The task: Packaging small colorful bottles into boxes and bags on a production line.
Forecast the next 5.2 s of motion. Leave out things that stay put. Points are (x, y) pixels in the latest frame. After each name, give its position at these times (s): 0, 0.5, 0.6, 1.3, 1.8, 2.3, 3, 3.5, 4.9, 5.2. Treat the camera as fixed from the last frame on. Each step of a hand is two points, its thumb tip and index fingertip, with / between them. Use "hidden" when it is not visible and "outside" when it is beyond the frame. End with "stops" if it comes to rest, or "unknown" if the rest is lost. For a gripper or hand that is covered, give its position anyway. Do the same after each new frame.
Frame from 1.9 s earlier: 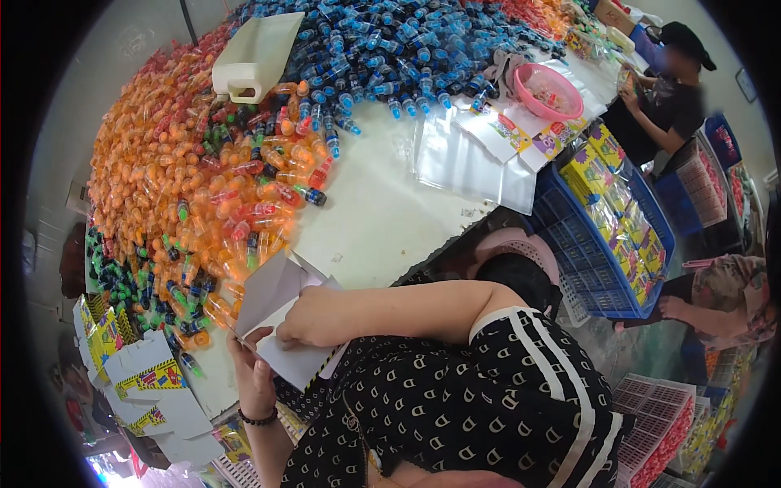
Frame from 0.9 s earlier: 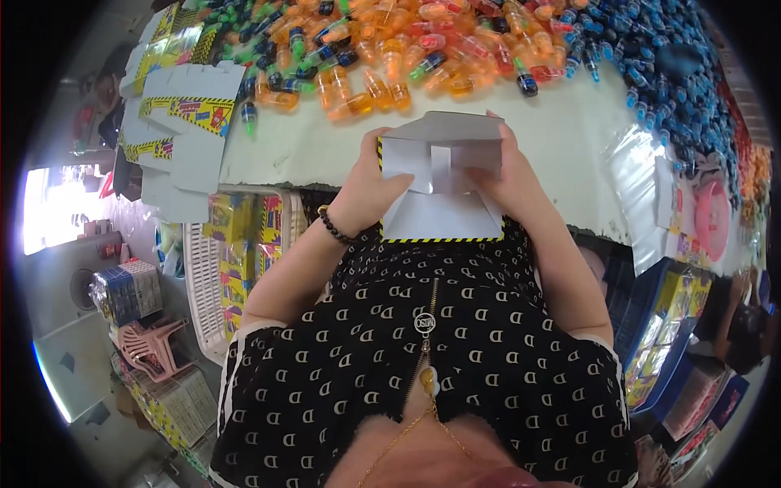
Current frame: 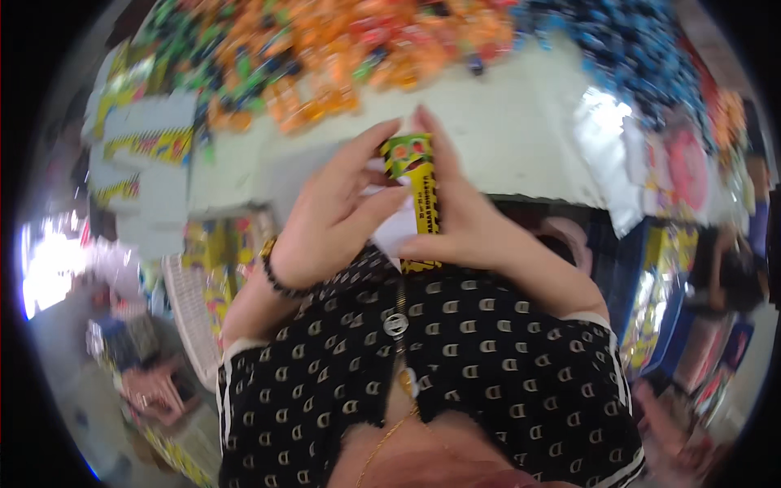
yellow printed cardboard box: (403, 195) (381, 189) (381, 189) (381, 182) (400, 169) stops
bunch of red bottles: hidden hidden hidden hidden hidden hidden hidden (364, 7) (430, 106) (420, 196)
left hand: (386, 190)/(376, 123) (345, 152)/(346, 145) (345, 148)/(349, 146) (338, 147)/(344, 148) (346, 125)/(343, 113) (274, 66)/(273, 58) (389, 7)/outside (378, 9)/(375, 12) (385, 97)/(390, 93) (396, 216)/(404, 193)
right hand: (403, 213)/(424, 108) (399, 208)/(380, 170) (382, 213)/(363, 179) (382, 204)/(365, 175) outside (311, 464)/(282, 456) outside (493, 7)/(504, 10) (467, 97)/(471, 80) (436, 202)/(421, 179)

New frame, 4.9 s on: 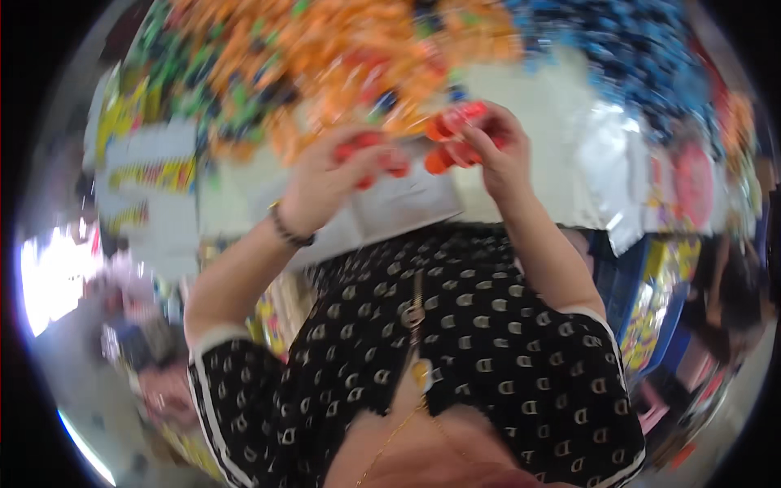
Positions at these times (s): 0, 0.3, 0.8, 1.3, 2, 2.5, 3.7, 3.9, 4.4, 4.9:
yellow printed cardboard box: (403, 195) (403, 195) (403, 195) (397, 215) (395, 218) (382, 221) stops
bunch of red bottles: (421, 149) (415, 236) (414, 251) (391, 261) stops
bunch of green-capped dark bottles: hidden hidden hidden hidden hidden hidden (381, 115) (385, 108) (304, 94) (312, 118)
left hand: (374, 148)/(380, 140) (397, 254)/(403, 232) (404, 257)/(410, 238) (347, 203)/(346, 186) (341, 191)/(350, 186) (333, 104)/(333, 90) (378, 116)/(354, 110) (382, 117)/(357, 107) (289, 70)/(290, 79) (294, 92)/(303, 95)
right hand: (459, 132)/(463, 112) (433, 236)/(418, 218) (435, 261)/(418, 230) (440, 224)/(421, 198) (435, 233)/(416, 225) (453, 92)/(446, 81) (425, 32)/(419, 27) (420, 28)/(414, 27) (422, 25)/(411, 22) (312, 2)/(294, 5)

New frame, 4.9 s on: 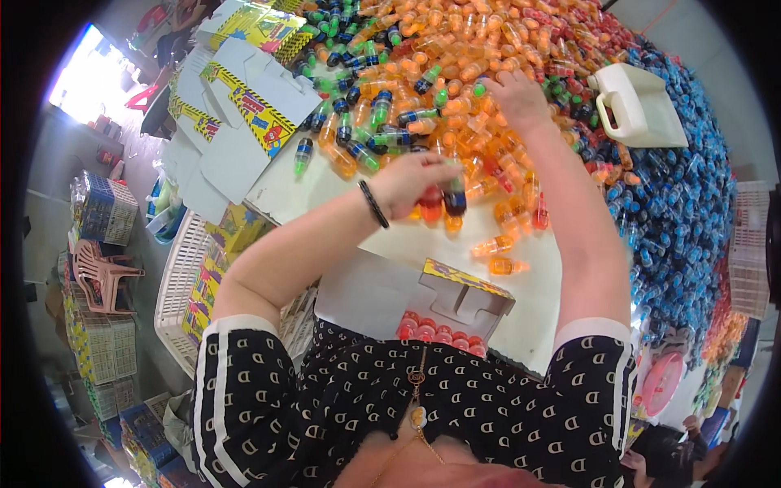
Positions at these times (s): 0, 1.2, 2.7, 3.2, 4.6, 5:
bunch of green-capped dark bottles: (449, 192) (451, 311) (444, 332) (440, 338) stops
left hand: (457, 162)/(454, 166) (435, 333)/(440, 319) (430, 346)/(448, 314) (441, 334)/(457, 312) (505, 226)/(496, 215) (527, 225)/(523, 223)
right hand: (505, 94)/(492, 82) (463, 343)/(461, 331) (455, 336)/(452, 319) (467, 353)/(456, 331) (589, 252)/(605, 241) (594, 306)/(606, 294)

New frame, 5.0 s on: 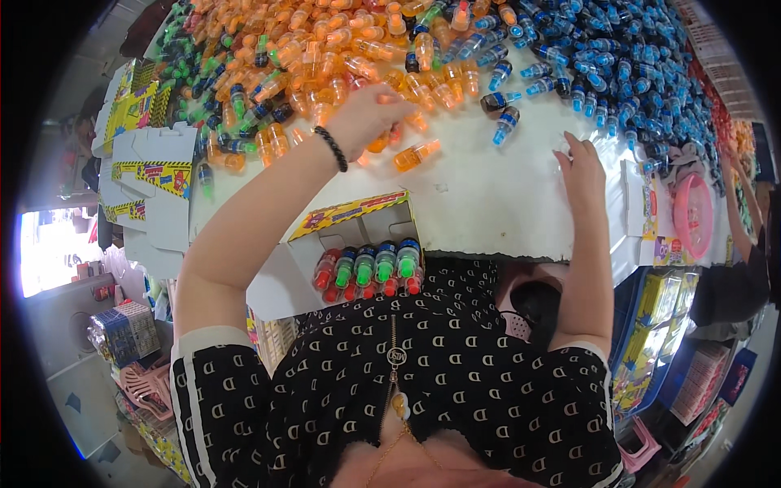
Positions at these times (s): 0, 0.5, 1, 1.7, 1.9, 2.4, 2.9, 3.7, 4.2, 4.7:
bunch of blue bottles: hidden (543, 79) (525, 58) (491, 93) (477, 104) (358, 222) (359, 255) (366, 260) (359, 256) (359, 256)
orange bottle: hidden hidden hidden hidden (436, 106) (308, 246) hidden hidden (316, 260) (316, 260)
left hand: (407, 106)/(406, 107) (495, 142)/(505, 140) (495, 153)/(495, 150) (467, 97)/(462, 88) (457, 81)/(451, 80) (331, 211)/(335, 210) (348, 275)/(348, 235) (355, 268)/(354, 242) (348, 153)/(348, 140) (401, 141)/(400, 123)
right hand: (558, 152)/(565, 134) (543, 92)/(539, 72) (525, 67)/(527, 51) (492, 85)/(492, 82) (473, 92)/(479, 81) (375, 216)/(371, 170) (386, 266)/(361, 233) (391, 259)/(383, 232) (487, 87)/(483, 71) (470, 97)/(472, 79)

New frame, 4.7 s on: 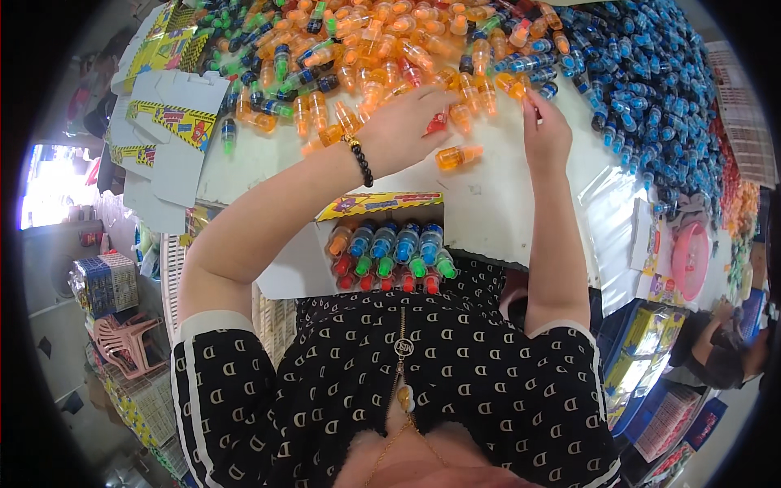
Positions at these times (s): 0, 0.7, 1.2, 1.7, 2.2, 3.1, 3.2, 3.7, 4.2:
bunch of orange bottles: hidden (449, 152) (419, 159) (435, 155) (345, 80) (367, 73) (349, 85) (345, 219) (353, 221)
pair of orange bottles: hidden hidden hidden hidden (505, 93) (507, 95) (473, 102) (453, 129) (415, 193)
clear bottle cap: (531, 102) (506, 145) (459, 152) (450, 156) hidden hidden hidden hidden hidden
left hand: (452, 137)/(453, 119) (440, 154)/(428, 154) (416, 132)/(415, 170) (428, 158)/(417, 156) (340, 80)/(357, 83) (383, 95)/(386, 85) (377, 110)/(376, 105) (362, 233)/(364, 205) (364, 236)/(360, 203)
right hand: (517, 111)/(522, 94) (502, 158)/(508, 133) (450, 169)/(449, 138) (440, 165)/(439, 140) (513, 102)/(509, 88) (501, 121)/(491, 101) (486, 117)/(469, 102) (463, 148)/(443, 124) (420, 222)/(401, 205)

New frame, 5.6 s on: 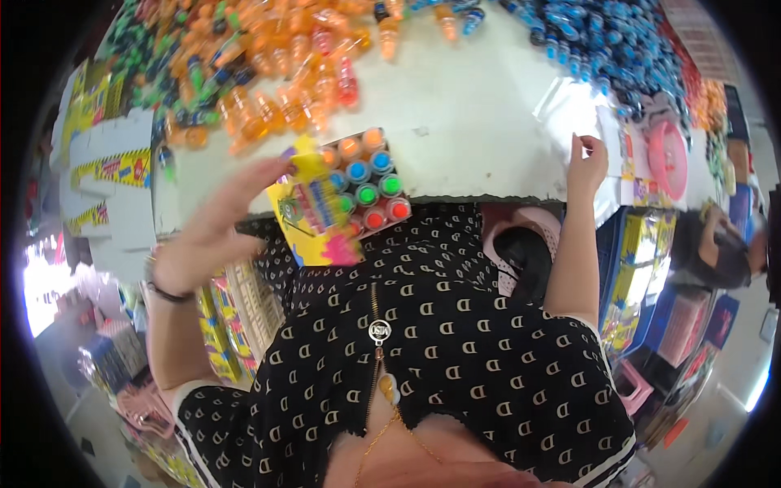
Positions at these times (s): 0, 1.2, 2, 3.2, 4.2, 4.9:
yellow printed cardboard box: (339, 201) (309, 216) (309, 216) (309, 216) (311, 236) (337, 232)
clear plastic bag: (571, 120) (286, 88) (286, 83) (328, 122) (336, 129) (342, 137)
left hand: (262, 241)/(276, 164) (281, 112)/(265, 94) (213, 143)/(197, 116) (296, 171)/(294, 171) (305, 193)/(302, 187) (308, 231)/(307, 218)
right hand: (578, 135)/(582, 135) (309, 40)/(309, 35) (416, 44)/(417, 38) (410, 135)/(415, 128) (429, 154)/(422, 144) (438, 192)/(431, 183)

